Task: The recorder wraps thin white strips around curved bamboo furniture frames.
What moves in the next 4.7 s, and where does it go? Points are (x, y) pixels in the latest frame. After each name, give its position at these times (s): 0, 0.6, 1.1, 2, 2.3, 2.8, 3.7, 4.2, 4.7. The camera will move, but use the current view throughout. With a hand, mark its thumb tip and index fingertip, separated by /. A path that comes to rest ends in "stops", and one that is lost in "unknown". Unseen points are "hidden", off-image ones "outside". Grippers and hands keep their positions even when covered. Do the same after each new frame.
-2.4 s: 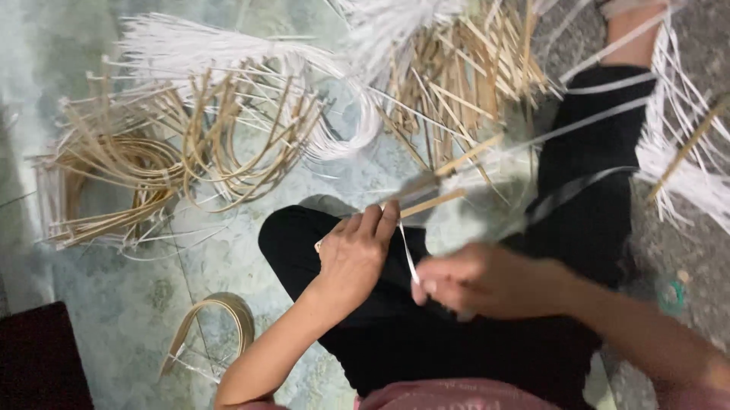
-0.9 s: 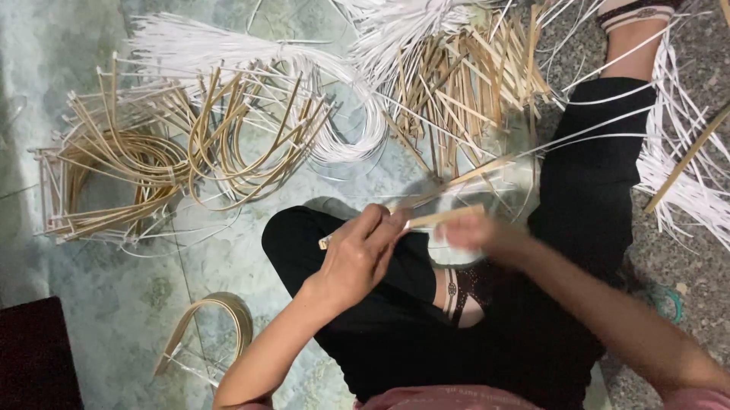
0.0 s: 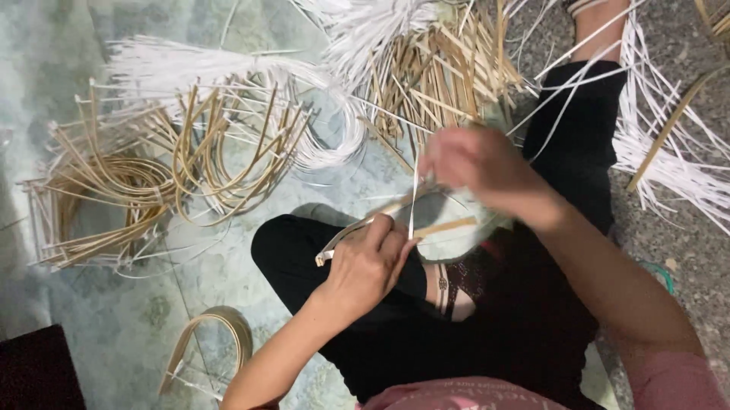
curved bamboo frame with white-wrapped crossbar: (388, 212) (390, 212) (386, 211) (405, 204) (399, 197) (398, 199) (402, 208) (402, 211) (382, 222)
thin white wrapping strip: (415, 188) (423, 198) (415, 195) (422, 235) (408, 252) (415, 260) (468, 252) (437, 266) (424, 207)
left hand: (402, 248)/(401, 230) (412, 250)/(407, 236) (405, 248)/(400, 233) (403, 239)/(406, 223) (388, 242)/(400, 213) (392, 243)/(399, 219) (402, 243)/(403, 228) (386, 241)/(394, 217) (406, 256)/(403, 237)
right hand: (436, 158)/(435, 178) (433, 176)/(431, 184) (431, 171)/(434, 185) (432, 252)/(416, 231) (429, 281)/(417, 279) (434, 284)/(431, 298) (485, 244)/(483, 270) (453, 281)/(457, 289) (437, 191)/(437, 204)

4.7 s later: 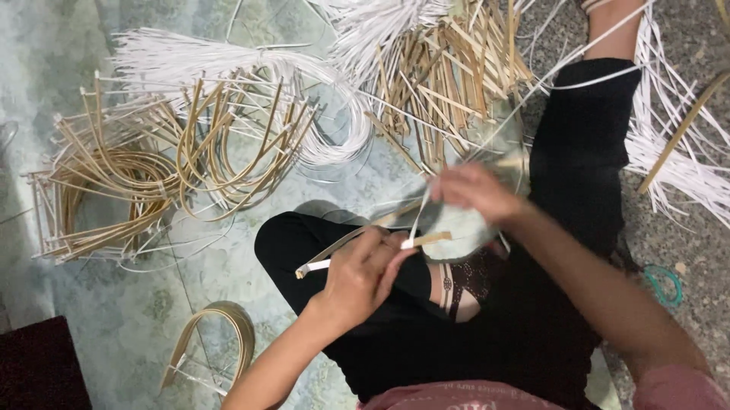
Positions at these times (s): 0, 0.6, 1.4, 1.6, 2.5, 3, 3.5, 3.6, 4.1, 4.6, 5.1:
curved bamboo frame with white-wrapped crossbar: (382, 220) (362, 136) (417, 161) (414, 159) (417, 164) (411, 164) (412, 167) (410, 167) (399, 167) (398, 174) (393, 173)
thin white wrapping strip: (424, 203) (602, 185) (453, 183) (444, 236) (458, 220) (457, 212) (460, 221) (452, 255) (490, 204) (454, 187) (458, 194)
left hand: (407, 254)/(404, 235) (385, 198)/(393, 186) (446, 220)/(444, 208) (425, 213)/(435, 194) (443, 224)/(444, 205) (439, 222)/(443, 206) (446, 222)/(450, 206) (441, 222)/(449, 203) (435, 226)/(438, 216) (451, 234)/(445, 222) (438, 230)/(440, 214)
right hand: (438, 186)/(438, 199) (664, 204)/(679, 185) (467, 171)/(462, 182) (462, 256)/(462, 274) (461, 227)/(452, 230) (464, 222)/(463, 225) (461, 232)/(460, 234) (466, 275)/(462, 294) (521, 210)/(513, 231) (478, 149)/(462, 160) (491, 175)/(466, 196)

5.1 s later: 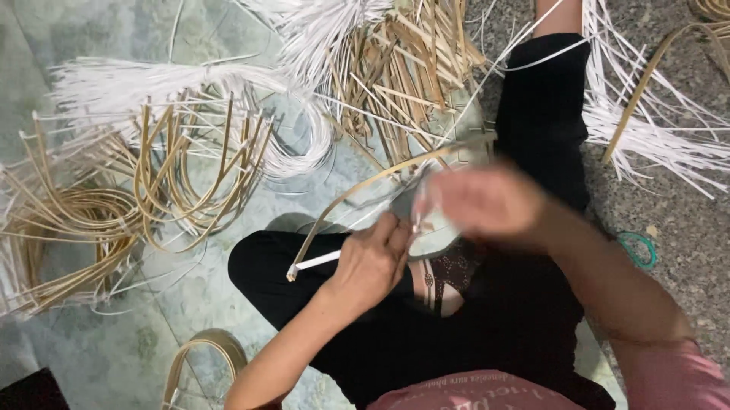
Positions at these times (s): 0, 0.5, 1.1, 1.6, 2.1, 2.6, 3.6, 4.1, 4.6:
curved bamboo frame with white-wrapped crossbar: (357, 187) (360, 193) (359, 185) (357, 188) (346, 198) (342, 215) (380, 263) (365, 325) (365, 329)
thin white wrapping strip: (420, 211) (441, 286) (418, 227) (426, 276) (455, 261) (464, 256) (475, 245) (456, 264) (455, 268)
left hand: (409, 242)/(409, 226) (407, 240)/(413, 229) (412, 253)/(413, 237) (404, 253)/(409, 242) (407, 236)/(415, 234) (446, 224)/(454, 218) (387, 180)/(394, 170) (396, 244)/(404, 231) (404, 250)/(413, 234)
right hand: (451, 189)/(429, 211) (457, 306)/(466, 328) (428, 218)/(428, 224) (444, 282)/(459, 310) (441, 244)/(419, 239) (445, 205)/(441, 200) (448, 213)/(442, 214) (424, 245)/(421, 233) (424, 244)/(421, 235)

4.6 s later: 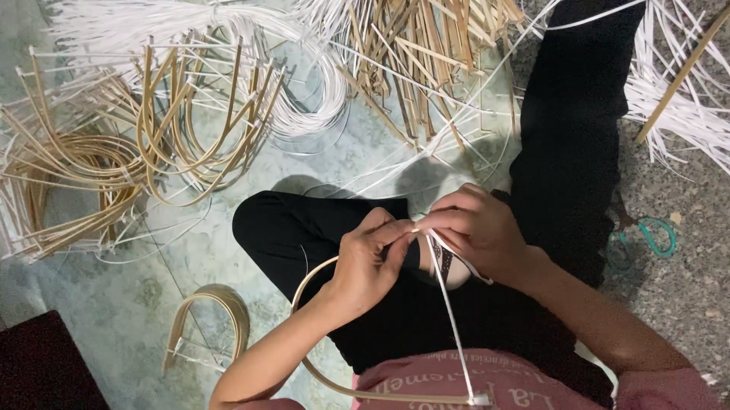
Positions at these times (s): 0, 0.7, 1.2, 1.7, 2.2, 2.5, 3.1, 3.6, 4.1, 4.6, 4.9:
curved bamboo frame with white-wrapped crossbar: (365, 315) (368, 325) (370, 326) (375, 328) (376, 328) (373, 330) (371, 328) (371, 323) (361, 307) (377, 318) (379, 329)
thin white wrapping strip: (459, 257) (470, 244) (447, 260) (496, 200) (527, 193) (539, 192) (464, 284) (443, 225) (443, 242) (450, 240) (444, 224)
left hand: (406, 238)/(416, 222) (450, 272)/(427, 245) (453, 285)/(437, 259) (427, 265)/(446, 248) (425, 266)/(444, 245) (418, 276)/(442, 249) (412, 264)/(437, 240) (416, 249)/(432, 231) (422, 226)/(432, 210) (423, 233)/(434, 216) (433, 252)/(447, 240)
right hand: (427, 232)/(425, 223) (432, 231)/(435, 228) (442, 236)/(436, 232) (511, 182)/(511, 184) (454, 272)/(456, 268) (457, 290)/(459, 283) (472, 305)/(464, 331) (449, 218)/(457, 228) (449, 221)/(439, 199) (460, 227)/(458, 212) (445, 206)/(467, 198)

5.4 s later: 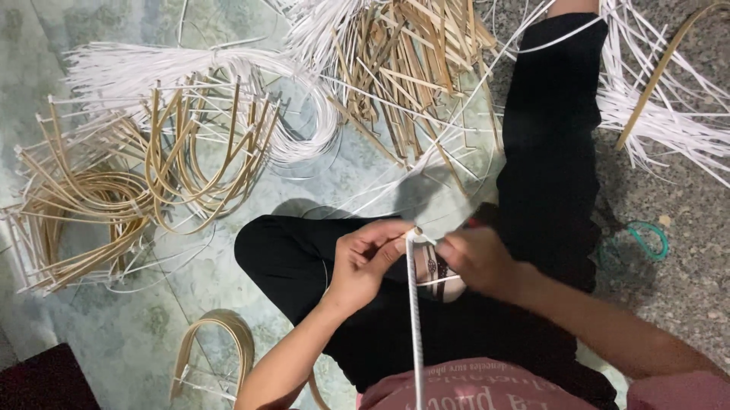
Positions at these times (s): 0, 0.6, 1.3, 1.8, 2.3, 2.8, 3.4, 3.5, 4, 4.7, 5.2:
curved bamboo frame with white-wrapped crossbar: (374, 327) (374, 323) (366, 280) (378, 304) (378, 310) (380, 316) (375, 314) (376, 313) (392, 299) (362, 324) (370, 341)
thin white wrapping strip: (433, 246) (444, 268) (519, 220) (429, 200) (435, 198) (439, 206) (417, 209) (412, 216) (403, 201) (380, 213) (353, 250)
left hand: (407, 242)/(414, 231) (407, 237)/(417, 219) (378, 187)/(381, 174) (403, 208)/(406, 189) (405, 213)/(410, 195) (411, 221)/(420, 203) (408, 222)/(416, 209) (411, 224)/(418, 214) (421, 217)/(431, 216) (414, 239)/(424, 222) (427, 268)/(436, 275)
right hand: (439, 251)/(448, 252) (430, 231)/(429, 222) (526, 245)/(522, 235) (436, 207)/(433, 196) (433, 203)/(431, 186) (433, 213)/(430, 204) (419, 218)/(412, 198) (423, 220)/(409, 200) (460, 182)/(452, 182) (454, 236)/(462, 245) (424, 257)/(431, 253)

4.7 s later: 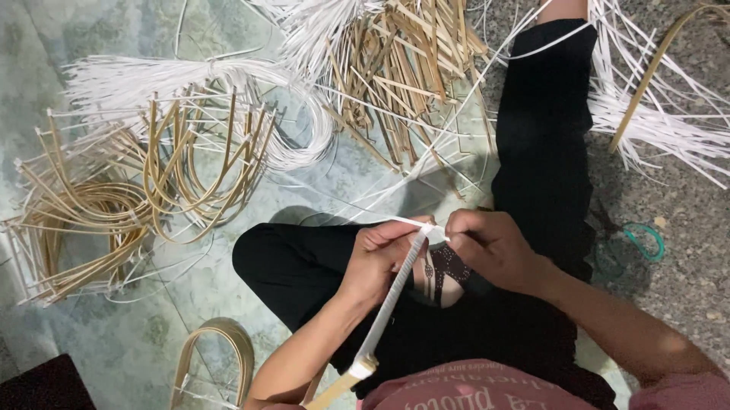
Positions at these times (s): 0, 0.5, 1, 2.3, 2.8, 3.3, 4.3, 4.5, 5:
curved bamboo frame with white-wrapped crossbar: (365, 325) (373, 343) (369, 318) (297, 122) (292, 135) (310, 117) (350, 120) (353, 126) (285, 127)
thin white wrapping strip: (382, 215) (334, 257) (411, 248) hidden (367, 148) (379, 132) (438, 161) (437, 167) (398, 182)
teal-handled scissors: (623, 231) (623, 231) (623, 231) (623, 231) (623, 231) (651, 226) (448, 241) (443, 238) (464, 201)
left hand: (416, 241)/(426, 224) (429, 270)/(439, 277) (452, 280)/(454, 284) (320, 142)/(322, 130) (310, 151)/(301, 125) (327, 159)/(320, 143) (395, 202)/(397, 199) (400, 206)/(403, 201) (342, 188)/(348, 175)
right hand: (455, 238)/(463, 246) (424, 258)/(431, 254) (363, 189)/(373, 181) unknown

